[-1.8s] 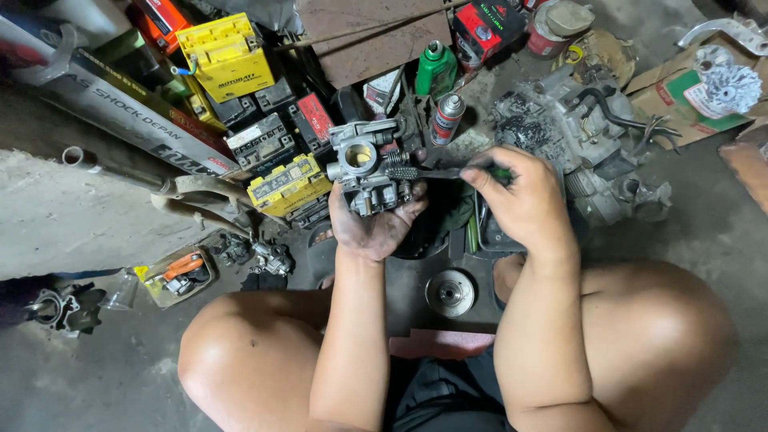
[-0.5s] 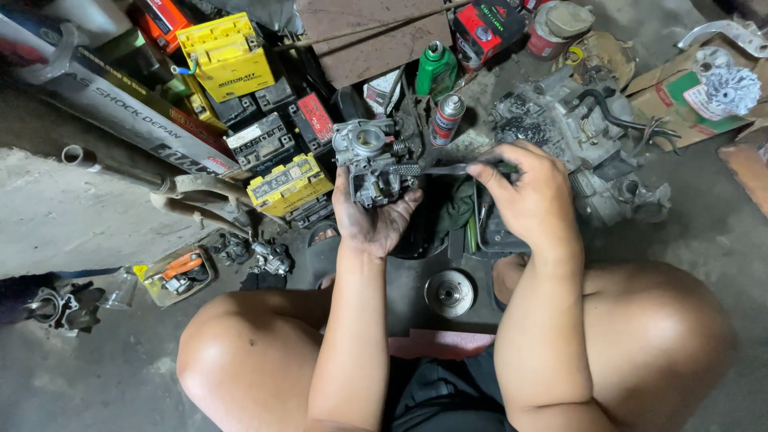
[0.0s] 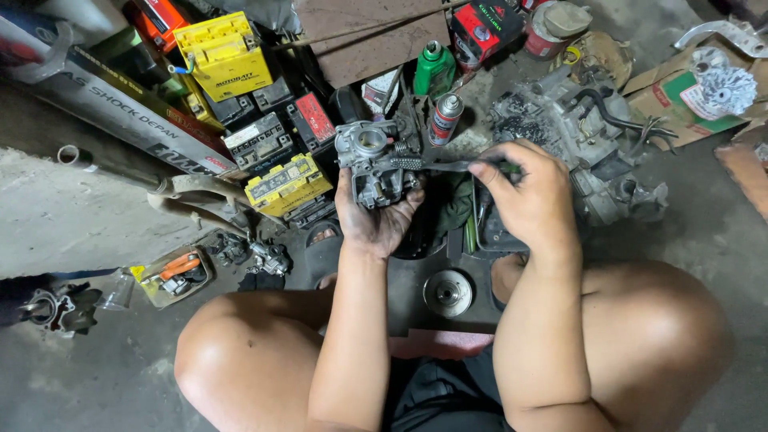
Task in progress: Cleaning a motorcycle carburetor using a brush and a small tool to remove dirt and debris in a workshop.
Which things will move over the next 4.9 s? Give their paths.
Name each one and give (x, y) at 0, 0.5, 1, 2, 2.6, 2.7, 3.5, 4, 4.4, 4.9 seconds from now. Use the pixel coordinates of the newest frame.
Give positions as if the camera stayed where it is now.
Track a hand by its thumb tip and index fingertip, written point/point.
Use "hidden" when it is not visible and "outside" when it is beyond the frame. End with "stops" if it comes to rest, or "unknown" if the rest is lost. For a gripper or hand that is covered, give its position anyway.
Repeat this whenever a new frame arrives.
silver metal carburetor: (374, 163) (380, 162) (381, 163) (366, 163) (368, 164) (368, 163) (338, 163) stops
green-handled toothbrush: (458, 167) (448, 171) (440, 177) (462, 172) (464, 172) (461, 173) (430, 179) stops
left hand: (342, 153)/(384, 149) (340, 147)/(386, 146) (340, 146)/(389, 145) (328, 150)/(375, 149) (336, 150)/(381, 152) (335, 148)/(380, 151) (309, 169)/(344, 144) (301, 174)/(332, 139) (300, 178)/(327, 142) (303, 183)/(330, 149)
right hand: (473, 168)/(481, 165) (466, 168)/(471, 170) (456, 173)/(464, 171) (479, 171)/(487, 167) (484, 173)/(487, 172) (480, 175)/(482, 175) (448, 183)/(444, 174) (452, 191)/(446, 187) (461, 192)/(456, 187) (461, 193)/(458, 191)

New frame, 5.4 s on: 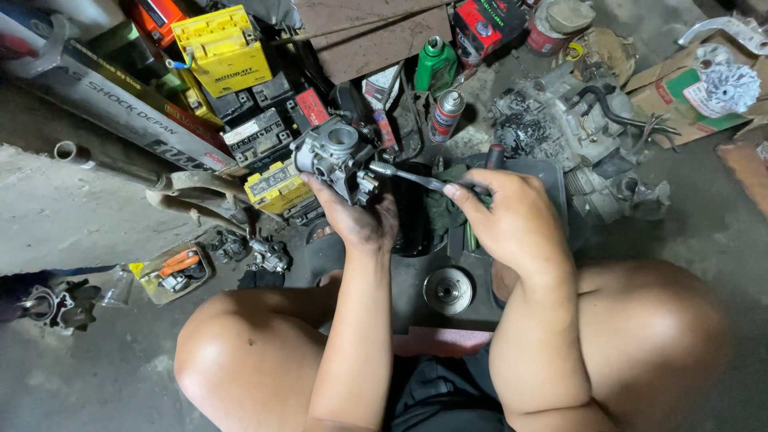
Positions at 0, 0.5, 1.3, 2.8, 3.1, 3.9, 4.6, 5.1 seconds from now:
green-handled toothbrush: (434, 184) (439, 172) (436, 185) (431, 193) (430, 194) (445, 187) (441, 198) (439, 200)
left hand: (295, 172)/(330, 143) (307, 166)/(346, 141) (298, 173)/(332, 138) (299, 171)/(332, 141) (305, 169)/(341, 159) (314, 181)/(342, 161) (325, 191)/(348, 170) (307, 168)/(332, 167)
right hand: (464, 190)/(461, 187) (456, 175)/(456, 170) (468, 192)/(468, 187) (458, 202)/(461, 196) (452, 198)/(453, 198) (478, 196)/(477, 199) (469, 194)/(465, 226) (469, 203)/(468, 213)

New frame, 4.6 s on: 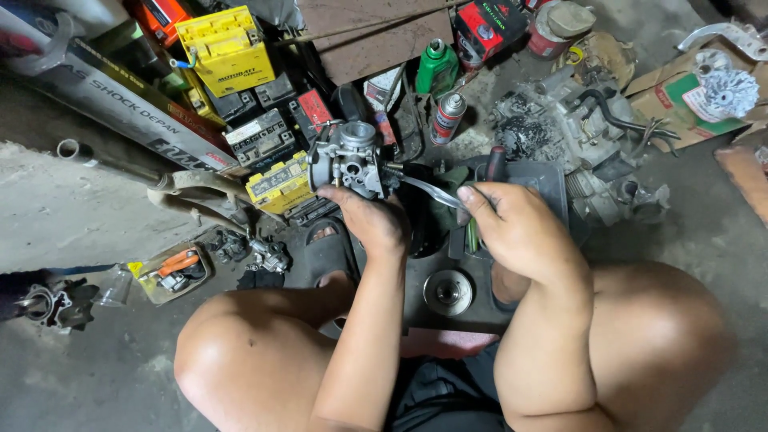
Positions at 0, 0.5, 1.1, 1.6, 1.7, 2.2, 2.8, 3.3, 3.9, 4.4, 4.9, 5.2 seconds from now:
left hand: (328, 188)/(350, 169) (310, 165)/(335, 165) (305, 167)/(332, 168) (307, 189)/(346, 159) (305, 190)/(345, 158) (301, 145)/(337, 148) (305, 163)/(344, 150) (306, 168)/(347, 131) (310, 167)/(356, 129) (313, 160)/(361, 125) stops
right hand: (472, 193)/(468, 225) (472, 202)/(470, 212) (470, 200)/(468, 207) (472, 202)/(475, 204) (469, 199)/(470, 197) (481, 196)/(485, 194) (472, 200)/(478, 202) (469, 202)/(466, 197) (468, 201)/(464, 200) (479, 192)/(475, 189) (470, 192)/(467, 192) (482, 195)/(479, 196)

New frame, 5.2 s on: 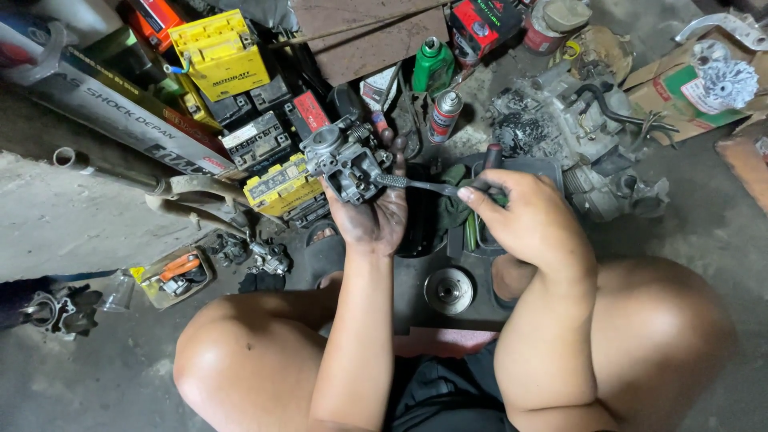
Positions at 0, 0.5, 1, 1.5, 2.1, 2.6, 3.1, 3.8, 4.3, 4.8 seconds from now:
silver metal carburetor: (346, 161) (342, 159) (342, 160) (341, 158) (348, 158) (349, 157) (348, 157) (360, 160) (371, 163) (382, 161)
green-handled toothbrush: (443, 188) (421, 194) (427, 205) (437, 189) (451, 174) (448, 176) (444, 182) (459, 182) (474, 172) (467, 179)
left hand: (306, 157)/(358, 127) (299, 166)/(348, 126) (299, 174)/(347, 134) (308, 181)/(344, 147) (308, 181)/(344, 155) (331, 172)/(326, 160) (328, 177)/(325, 160) (328, 172)/(328, 159) (343, 171)/(342, 151) (371, 167)/(372, 174)
right hand: (476, 195)/(473, 196) (453, 199)/(450, 196) (458, 209)/(456, 206) (465, 195)/(466, 190) (477, 183)/(478, 182) (477, 186)/(475, 180) (472, 191)/(470, 182) (486, 194)/(488, 194) (503, 183)/(500, 191) (497, 191)/(495, 196)

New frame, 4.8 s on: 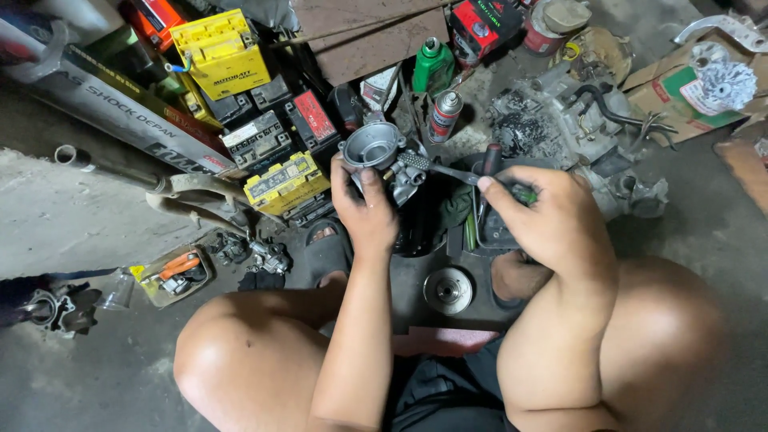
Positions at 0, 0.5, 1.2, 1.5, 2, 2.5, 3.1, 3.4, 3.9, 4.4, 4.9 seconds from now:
silver metal carburetor: (383, 160) (383, 159) (383, 163) (394, 168) (404, 186) (403, 192) (385, 197) (372, 195) (373, 194) (370, 187) (373, 186)
green-handled toothbrush: (468, 178) (478, 183) (489, 194) (483, 174) (496, 172) (479, 187) (483, 198) (480, 202) (478, 202) (475, 201) (472, 202)
left hand: (372, 165)/(374, 172) (379, 170)/(364, 172) (385, 171)/(366, 176) (365, 169)/(380, 158) (359, 172)/(385, 170) (357, 171)/(393, 163) (347, 177)/(376, 160) (337, 177)/(364, 156) stops
right hand: (498, 189)/(496, 195) (502, 193)/(514, 192) (514, 204)/(526, 204) (507, 188)/(515, 185) (520, 179)/(530, 170) (500, 192)/(505, 184) (506, 203)/(513, 196) (501, 208)/(509, 201) (500, 208)/(505, 202) (497, 207)/(507, 193) (493, 204)/(500, 208)

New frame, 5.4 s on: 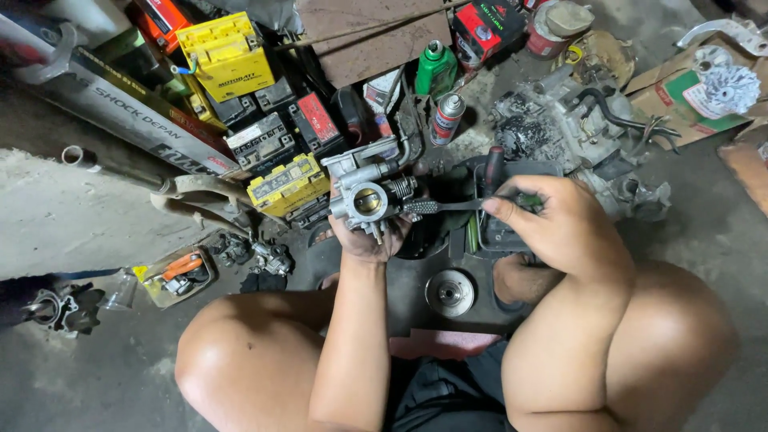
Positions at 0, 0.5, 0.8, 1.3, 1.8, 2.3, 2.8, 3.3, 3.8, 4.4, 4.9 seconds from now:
silver metal carburetor: (367, 187) (380, 169) (402, 170) (409, 178) (408, 192) (406, 177) (379, 166) (358, 165) (361, 165) (362, 168) (353, 169)
green-handled toothbrush: (474, 205) (489, 149) (427, 134) (428, 139) (433, 146) (432, 127) (427, 199) (456, 184) (447, 188) (455, 180) (465, 182)
left hand: (332, 173)/(368, 152) (329, 154)/(367, 146) (364, 149)/(381, 158) (376, 138)/(404, 151) (387, 153)/(405, 182) (396, 164)/(399, 168) (326, 140)/(388, 137) (316, 147)/(373, 138) (318, 146)/(375, 137) (322, 148)/(380, 139) (329, 155)/(371, 140)
right hand: (494, 205)/(499, 210) (490, 172)/(503, 170) (415, 198)/(442, 151) (418, 173)/(446, 171) (427, 162)/(444, 202) (419, 173)/(446, 170) (436, 191)/(447, 189) (471, 182)/(483, 188) (461, 185)/(470, 191) (473, 181)/(481, 181) (482, 181)/(490, 188)

